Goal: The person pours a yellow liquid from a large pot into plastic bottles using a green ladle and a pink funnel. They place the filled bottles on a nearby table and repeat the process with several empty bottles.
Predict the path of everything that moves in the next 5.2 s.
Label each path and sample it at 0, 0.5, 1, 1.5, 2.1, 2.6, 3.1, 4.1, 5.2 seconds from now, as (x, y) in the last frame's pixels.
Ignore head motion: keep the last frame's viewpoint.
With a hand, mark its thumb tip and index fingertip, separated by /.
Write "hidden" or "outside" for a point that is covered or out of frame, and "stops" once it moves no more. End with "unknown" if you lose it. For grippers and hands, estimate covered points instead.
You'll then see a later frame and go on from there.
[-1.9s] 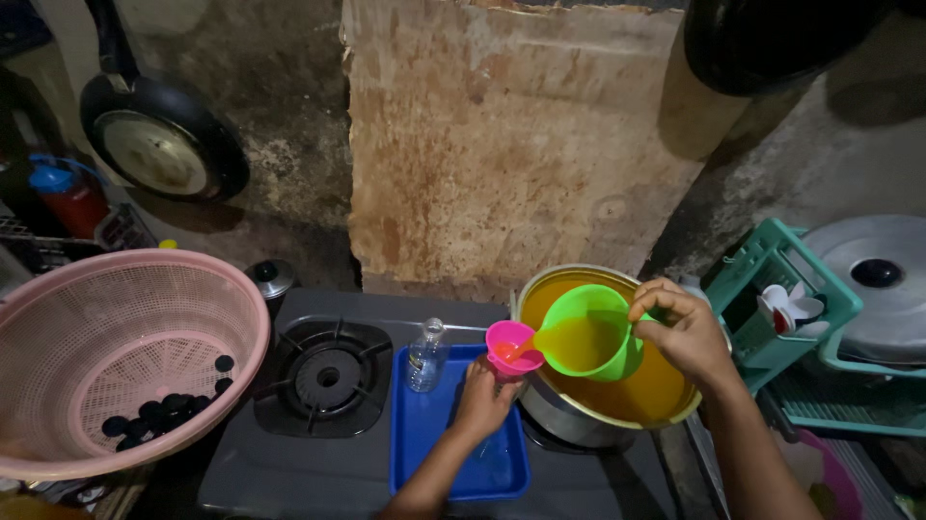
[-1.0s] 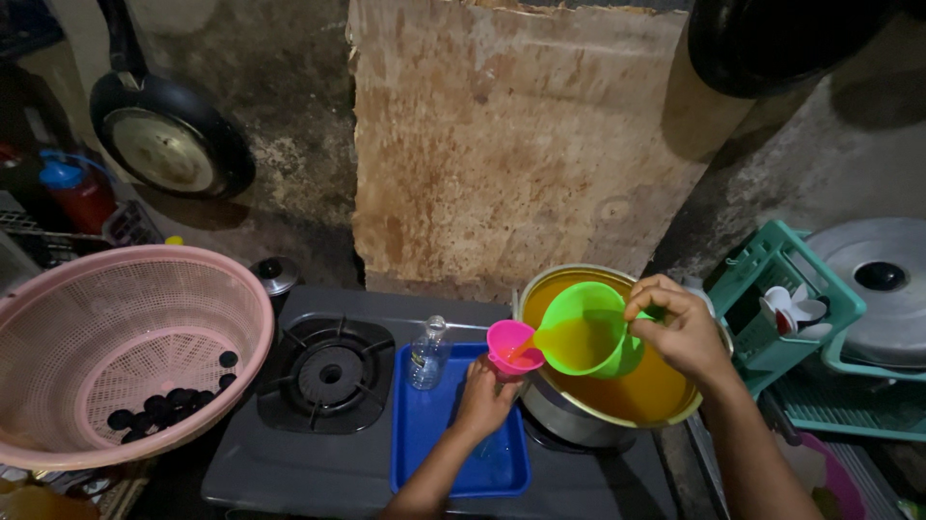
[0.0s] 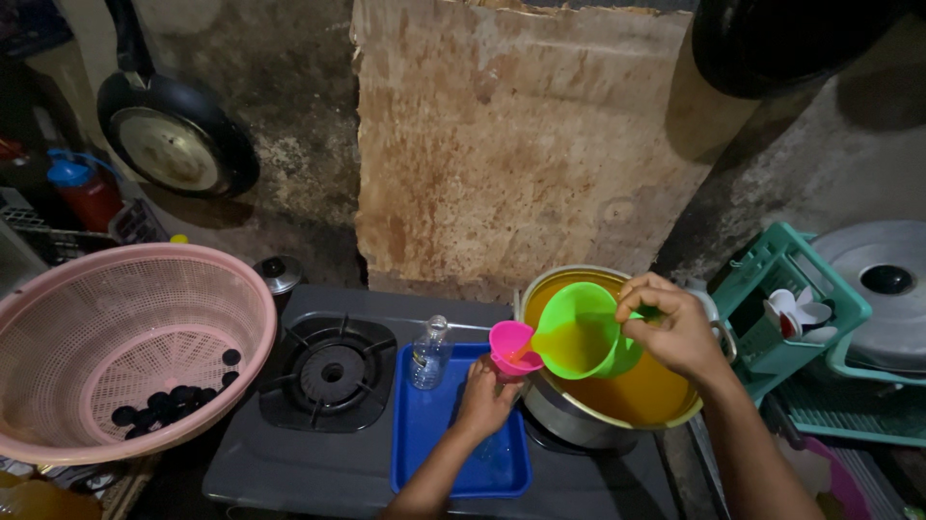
green plastic ladle cup: (584, 331) (578, 330) (573, 327) (564, 330) (556, 327) (543, 321) (606, 300) (592, 342) (580, 338)
right hand: (625, 329)/(623, 318) (615, 323)/(614, 315) (605, 317)/(599, 309) (592, 316)/(586, 311) (583, 321)/(575, 316) (571, 330)/(555, 294) (659, 313)/(669, 312) (615, 366)/(625, 357) (632, 324)/(627, 328)

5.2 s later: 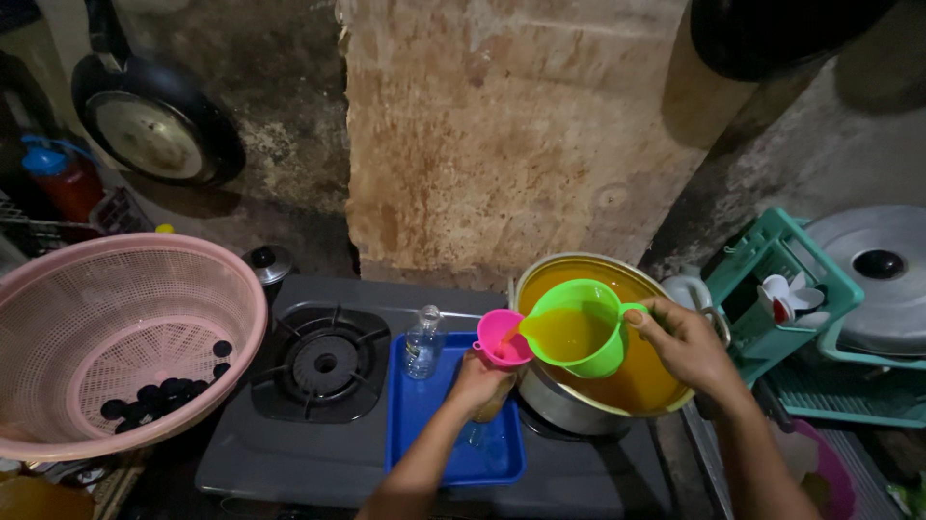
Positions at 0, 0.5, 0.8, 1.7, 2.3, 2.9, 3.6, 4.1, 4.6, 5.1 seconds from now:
right hand: (631, 314)/(625, 317) (629, 315)/(628, 312) (629, 314)/(630, 310) (625, 313)/(628, 312) (623, 313)/(627, 311) (622, 312)/(626, 311) (620, 312)/(627, 308) (618, 309)/(625, 303) stops

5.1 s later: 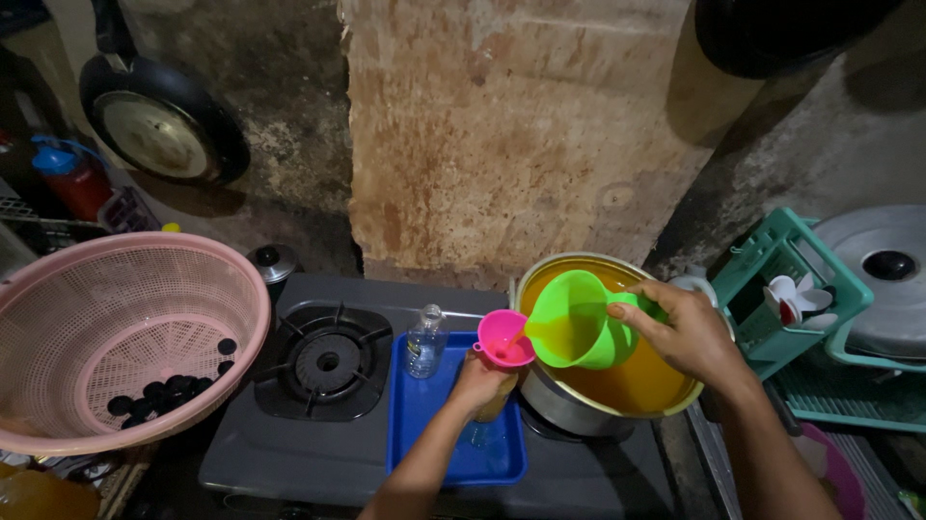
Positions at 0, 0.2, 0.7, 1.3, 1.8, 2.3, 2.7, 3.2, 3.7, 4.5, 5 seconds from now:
green plastic ladle cup: (580, 319) (578, 318) (578, 317) (605, 309) (636, 329) (598, 355) (599, 362) (615, 364) (627, 376) stops
pink funnel: (506, 338) (506, 337) (507, 337) (508, 339) (503, 341) (499, 340) (499, 343) (501, 345) (498, 343) (507, 308) (449, 309)
clear plastic bottle: (491, 402) (490, 401) (491, 401) (491, 401) (491, 398) (489, 397) (489, 399) (491, 400) (492, 393) (455, 396) (422, 420)
left hand: (518, 366)/(518, 350) (518, 366)/(517, 350) (517, 366)/(518, 350) (517, 369)/(517, 354) (511, 366)/(513, 357) (514, 369)/(514, 359) (509, 370)/(511, 358) (511, 370)/(510, 355) (515, 403)/(495, 356) (478, 410)/(441, 363) (448, 431)/(408, 390)
right hand: (614, 310)/(623, 302) (613, 310)/(623, 300) (611, 310)/(621, 298) (665, 309)/(659, 309) (632, 358)/(645, 344) (629, 362)/(648, 352) (629, 368)/(647, 356) (630, 398)/(652, 379) (516, 375)/(517, 356) (524, 357)/(521, 341) (463, 345)/(461, 333)

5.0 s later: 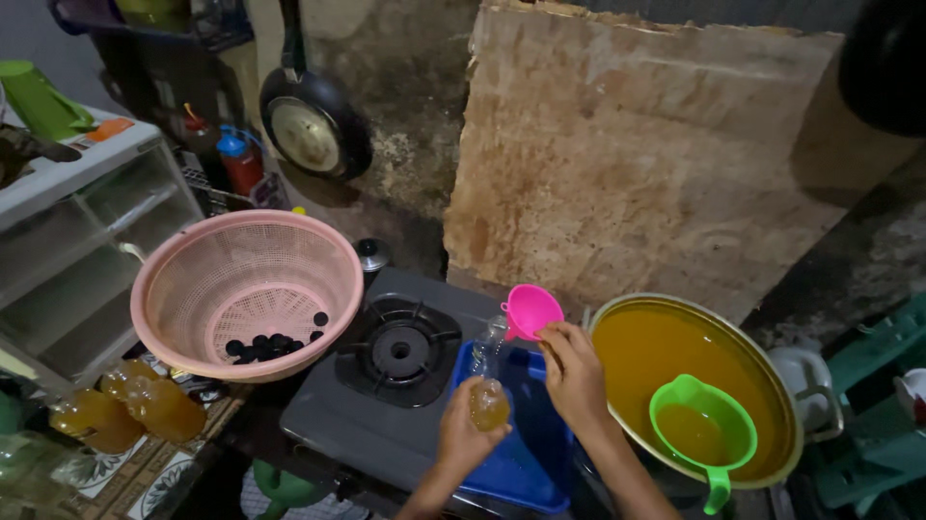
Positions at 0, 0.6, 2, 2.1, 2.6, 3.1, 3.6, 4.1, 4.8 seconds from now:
pink funnel: (532, 312) (520, 299) (511, 320) stops
clear plastic bottle: (488, 409) (493, 411) (493, 411) (493, 411) (492, 416) (474, 423) (287, 451) (75, 476) (73, 466)
left hand: (509, 426)/(479, 378) (480, 361)/(475, 344) (505, 378)/(499, 330) (504, 379)/(500, 331) (483, 385)/(480, 338) (480, 468)/(467, 390) (308, 489)/(287, 424) (113, 500)/(78, 454) (108, 495)/(77, 461)
right hand: (542, 345)/(543, 332) (529, 330)/(527, 317) (534, 376)/(541, 355) (526, 386)/(534, 363) (487, 410)/(504, 385) (459, 412)/(473, 393) (269, 452)/(280, 424) (53, 481)/(66, 452) (73, 459)/(77, 437)

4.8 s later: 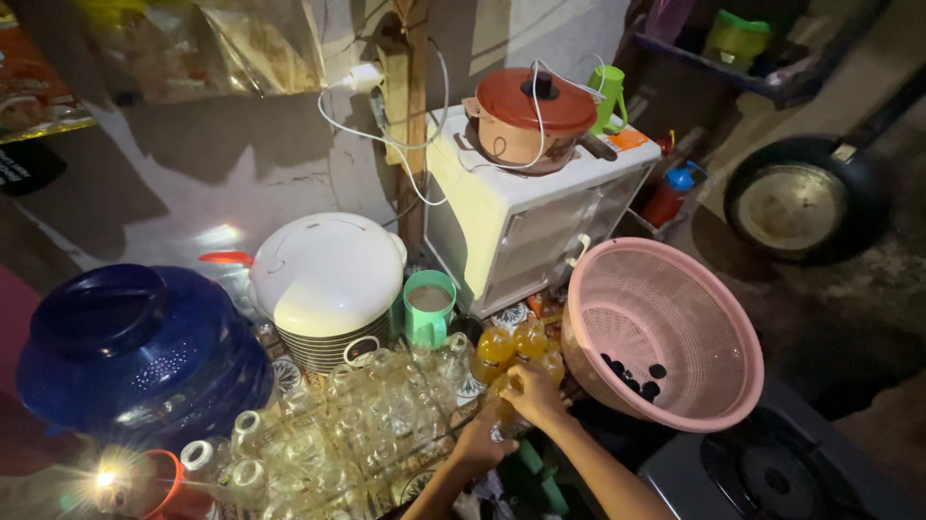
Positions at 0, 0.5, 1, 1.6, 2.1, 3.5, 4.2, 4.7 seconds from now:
clear plastic bottle: (505, 400) (501, 376) (536, 380) hidden hidden hidden hidden hidden
left hand: (517, 443)/(498, 393) (517, 437)/(505, 390) (570, 449)/(571, 432) outside outside outside outside outside
right hand: (501, 391)/(510, 376) (504, 366)/(506, 352) (587, 415)/(599, 395) outside outside outside outside outside

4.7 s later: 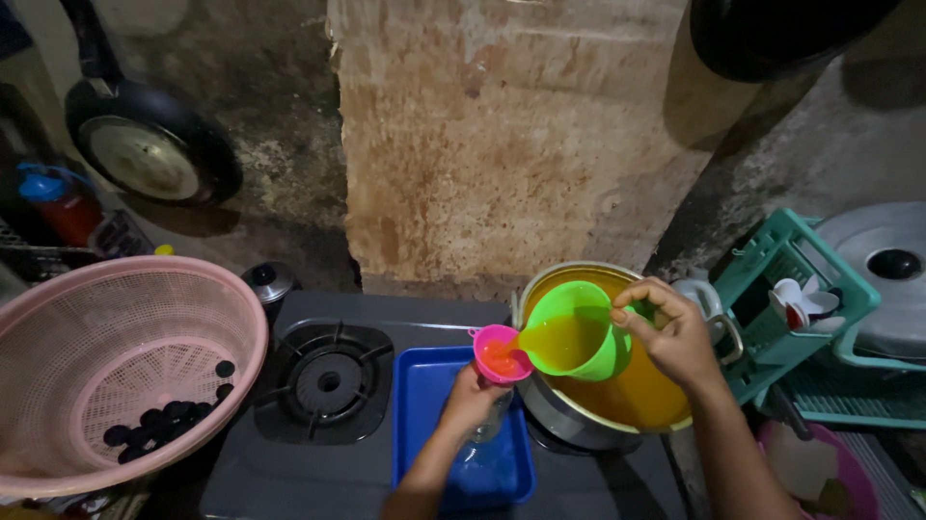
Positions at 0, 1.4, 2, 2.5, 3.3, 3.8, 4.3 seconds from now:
green plastic ladle cup: (576, 331) (565, 334) (563, 332) (561, 331) (556, 331) (549, 331) (544, 331)
right hand: (618, 314)/(618, 307) (600, 319)/(605, 311) (595, 318)/(599, 308) (590, 317)/(593, 306) (579, 319)/(584, 308) (571, 321)/(574, 309) (557, 329)/(557, 318)

